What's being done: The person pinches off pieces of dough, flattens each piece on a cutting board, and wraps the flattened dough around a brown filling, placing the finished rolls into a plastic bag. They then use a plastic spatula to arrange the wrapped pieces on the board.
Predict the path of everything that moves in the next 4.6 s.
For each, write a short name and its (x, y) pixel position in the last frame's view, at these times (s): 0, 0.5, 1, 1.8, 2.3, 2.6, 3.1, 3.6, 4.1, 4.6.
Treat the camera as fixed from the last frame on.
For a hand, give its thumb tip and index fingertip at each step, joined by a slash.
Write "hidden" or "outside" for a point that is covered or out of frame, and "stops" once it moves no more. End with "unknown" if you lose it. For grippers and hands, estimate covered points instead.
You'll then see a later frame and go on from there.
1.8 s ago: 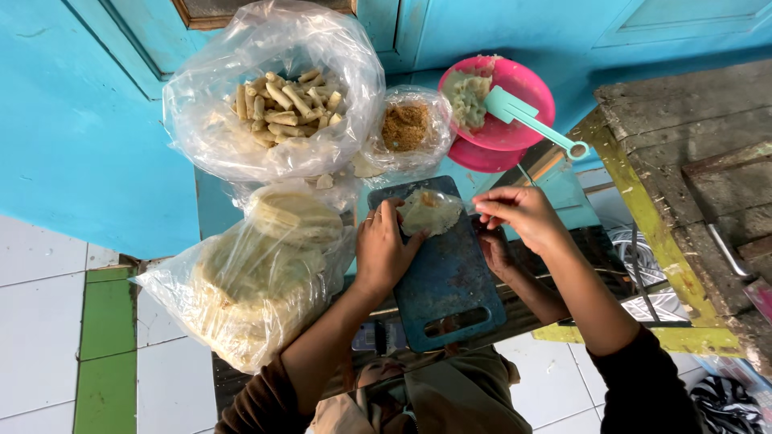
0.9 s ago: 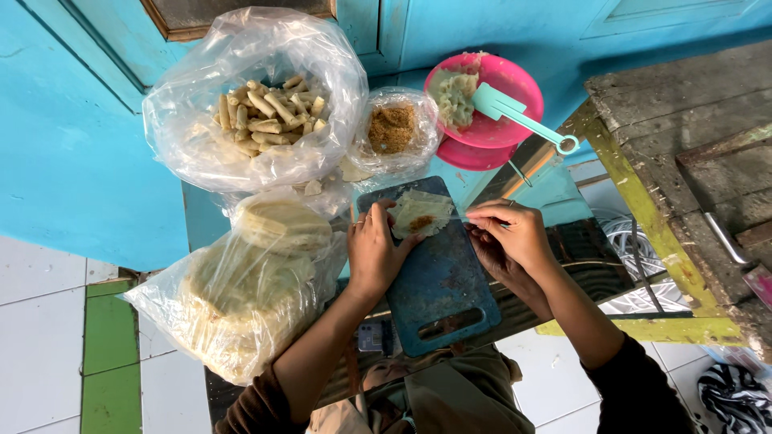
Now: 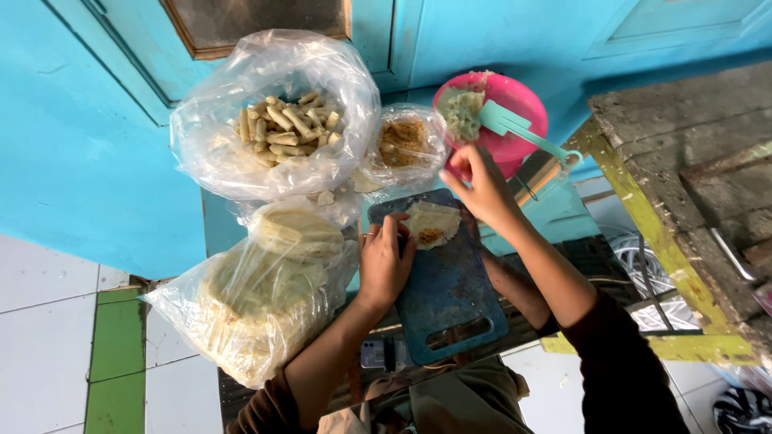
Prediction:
thin dough wrapper with brown filling: (432, 224) (433, 222) (427, 221) (423, 223) (423, 225) (419, 224) (419, 221) (411, 219) stops
left hand: (415, 240)/(406, 217) (421, 249)/(416, 220) (423, 244)/(425, 236) (421, 252)/(424, 243) (415, 236)/(413, 232) (416, 253)/(420, 240) (413, 236)/(408, 235) (415, 235)/(405, 229) stops
right hand: (434, 170)/(451, 158) (455, 224)/(463, 219) (444, 232)/(438, 227) (440, 243)/(424, 212) (431, 250)/(417, 214) (440, 238)/(423, 208) (434, 244)/(414, 216) (426, 231)/(423, 223) (427, 227)/(424, 222) (423, 218)/(424, 215)

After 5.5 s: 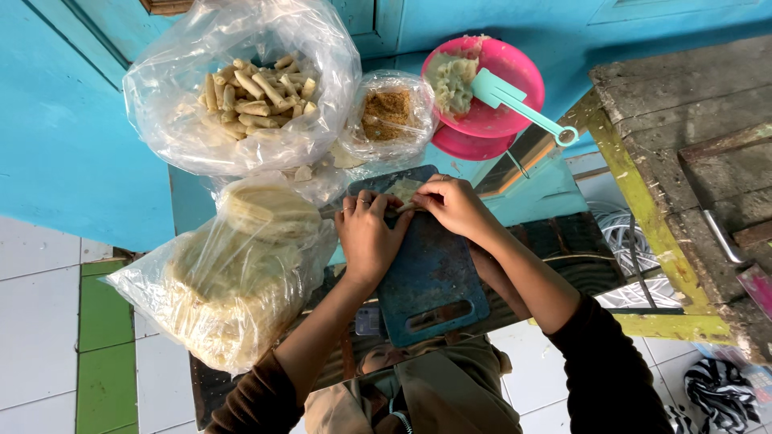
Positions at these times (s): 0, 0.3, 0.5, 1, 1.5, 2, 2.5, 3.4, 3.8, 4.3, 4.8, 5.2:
clear plastic spoon: (399, 127) (399, 127) (399, 127) (399, 127) (399, 127) (399, 127) (399, 127) (399, 127) (394, 120) (387, 113) (385, 109) (407, 111)
thin dough wrapper with brown filling: (404, 195) (406, 194) (407, 195) (411, 200) (416, 203) (416, 201) (411, 199) (442, 76) hidden hidden hidden hidden
left hand: (410, 214)/(393, 205) (408, 212)/(395, 206) (402, 205)/(394, 204) (402, 210)/(396, 210) (405, 198)/(395, 200) (405, 194)/(399, 197) (400, 190)/(383, 180) (409, 186)/(392, 166) (404, 190)/(393, 164) stops
right hand: (412, 197)/(412, 192) (414, 196)/(413, 191) (413, 198)/(418, 193) (425, 208)/(420, 201) (423, 198)/(423, 187) (423, 189)/(418, 184) (437, 188)/(412, 176) (449, 73)/(458, 62) (355, 68)/(360, 63) (392, 97)/(389, 87) (383, 97)/(379, 83) (419, 105)/(415, 92)

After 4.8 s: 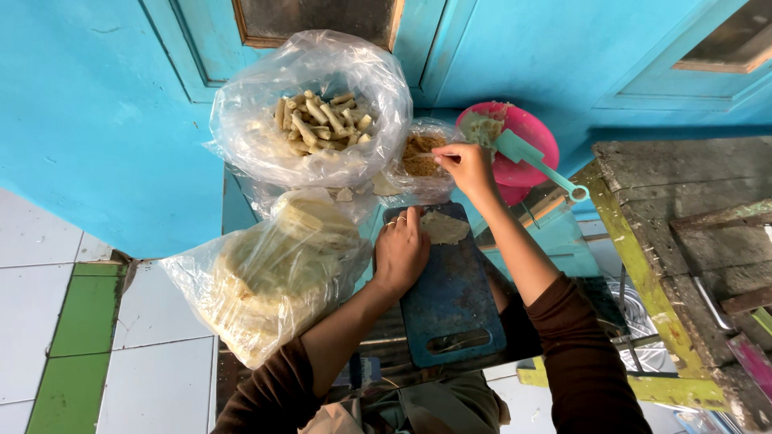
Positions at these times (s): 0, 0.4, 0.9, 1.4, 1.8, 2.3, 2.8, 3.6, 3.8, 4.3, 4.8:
clear plastic spoon: (423, 156) (442, 160) (455, 228) (453, 235) (453, 234) (452, 237) (449, 236) (433, 166) (437, 174) stops
left hand: (427, 228)/(421, 205) (426, 229)/(420, 203) (437, 240)/(417, 208) (436, 242)/(415, 211) (420, 230)/(412, 211) (419, 233)/(413, 211) (419, 235)/(413, 215) (421, 238)/(414, 214) (428, 245)/(418, 220) (418, 252)/(428, 240) (420, 243)/(421, 239)
right hand: (422, 145)/(420, 134) (452, 157)/(450, 146) (476, 228)/(473, 218) (479, 238)/(475, 231) (481, 234)/(477, 225) (484, 239)/(479, 232) (479, 240)/(472, 233) (439, 164)/(440, 146) (447, 216)/(461, 203) (439, 241)/(444, 218) (434, 256)/(432, 242)

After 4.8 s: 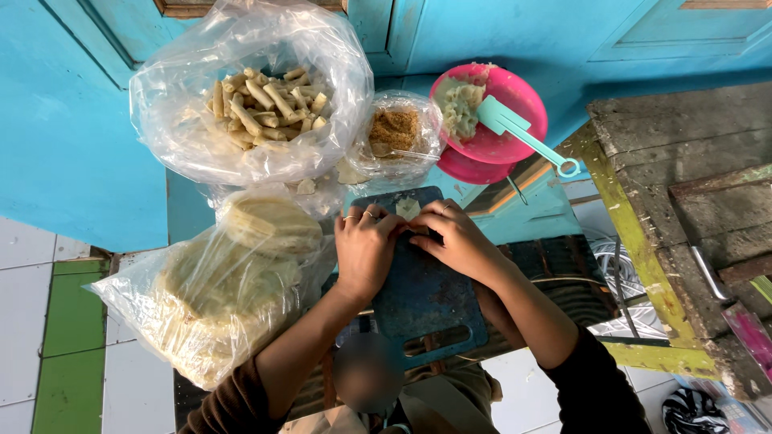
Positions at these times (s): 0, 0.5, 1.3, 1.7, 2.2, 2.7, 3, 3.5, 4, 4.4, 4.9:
thin dough wrapper with brown filling: (408, 215) (404, 210) (404, 212) (407, 207) (401, 194) (410, 198) (434, 234) (422, 320) (374, 349) (382, 139) hidden
left hand: (400, 227)/(401, 223) (400, 219)/(392, 214) (401, 212)/(390, 209) (402, 209)/(394, 207) (390, 200)/(380, 187) (408, 198)/(394, 166) (425, 238)/(425, 222) (412, 325)/(408, 308) (383, 358)/(357, 336) (251, 332)/(235, 330) (204, 356)/(166, 339)
right hand: (415, 240)/(413, 226) (411, 217)/(415, 206) (412, 212)/(416, 205) (412, 206)/(413, 198) (429, 200)/(407, 182) (428, 199)/(420, 185) (447, 252)/(450, 227) (425, 321)/(435, 306) (393, 340)/(404, 337) (396, 147)/(416, 137) (339, 188)/(332, 171)

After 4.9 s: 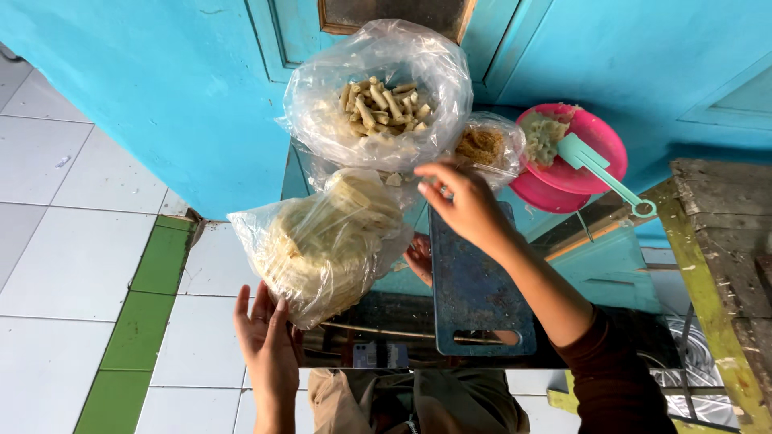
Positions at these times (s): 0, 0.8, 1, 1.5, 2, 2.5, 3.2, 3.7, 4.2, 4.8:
thin stack of cut dough wrappers: hidden hidden hidden hidden hidden (376, 210) (419, 210) (481, 255) stops
small clear plastic bag: (364, 199) (366, 201) (386, 213) (382, 212) (397, 218) (396, 221) (389, 215) (392, 218) (383, 209) (385, 199)
thick stack of cut dough wrappers: (364, 203) (364, 203) (382, 217) (380, 214) (383, 216) (377, 217) (380, 218) (380, 223) stops
left hand: (277, 308)/(248, 288) (343, 163)/(324, 190) (391, 186)/(349, 199) (381, 194)/(385, 183) (382, 214)/(387, 187) (371, 233)/(385, 186) (384, 214)/(383, 186) (388, 233)/(373, 212) (381, 202)/(362, 197) (371, 176)/(373, 166)
right hand: (421, 190)/(418, 175) (402, 226)/(407, 200) (408, 247)/(399, 232) (412, 217)/(408, 209) (409, 239)/(401, 220) (387, 239)/(393, 218) (432, 197)/(428, 190) (389, 278)/(387, 256) (400, 234)/(412, 215) (401, 235)/(390, 225)

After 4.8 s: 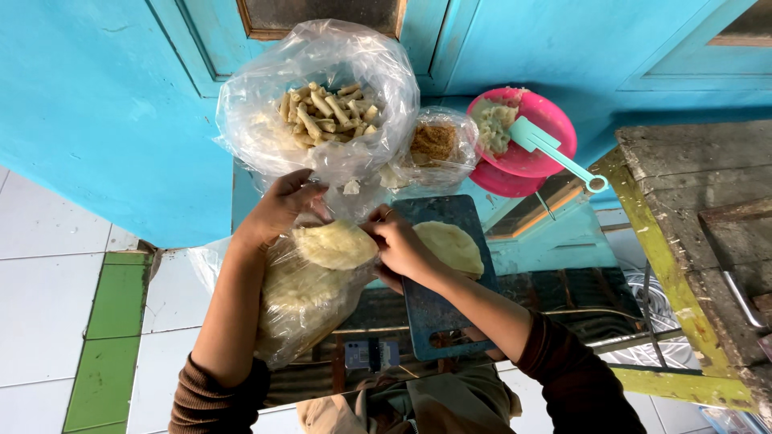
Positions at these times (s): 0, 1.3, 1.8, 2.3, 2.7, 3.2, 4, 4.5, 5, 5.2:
thin stack of cut dough wrappers: (448, 248) (440, 249) (438, 197) (419, 216) (421, 225) (416, 238) (410, 257) (358, 203) (382, 220) (385, 223)
single thin dough wrapper: hidden hidden hidden hidden hidden hidden (444, 230) (417, 226) (435, 227) (438, 226)
left hand: (326, 184)/(328, 172) (308, 192)/(299, 194) (379, 216)/(415, 214) (366, 212)/(419, 205) (371, 217)/(427, 213) (429, 272)/(429, 236) (412, 259)/(405, 239) (342, 211)/(343, 195) (368, 226)/(371, 217) (372, 228)/(375, 219)
right hand: (367, 239)/(354, 229) (427, 243)/(429, 222) (440, 211)/(446, 169) (418, 257)/(419, 243) (429, 240)/(424, 233) (428, 254)/(429, 247) (446, 227)/(444, 196) (440, 218)/(440, 198) (444, 220)/(444, 198) (447, 216)/(451, 193)

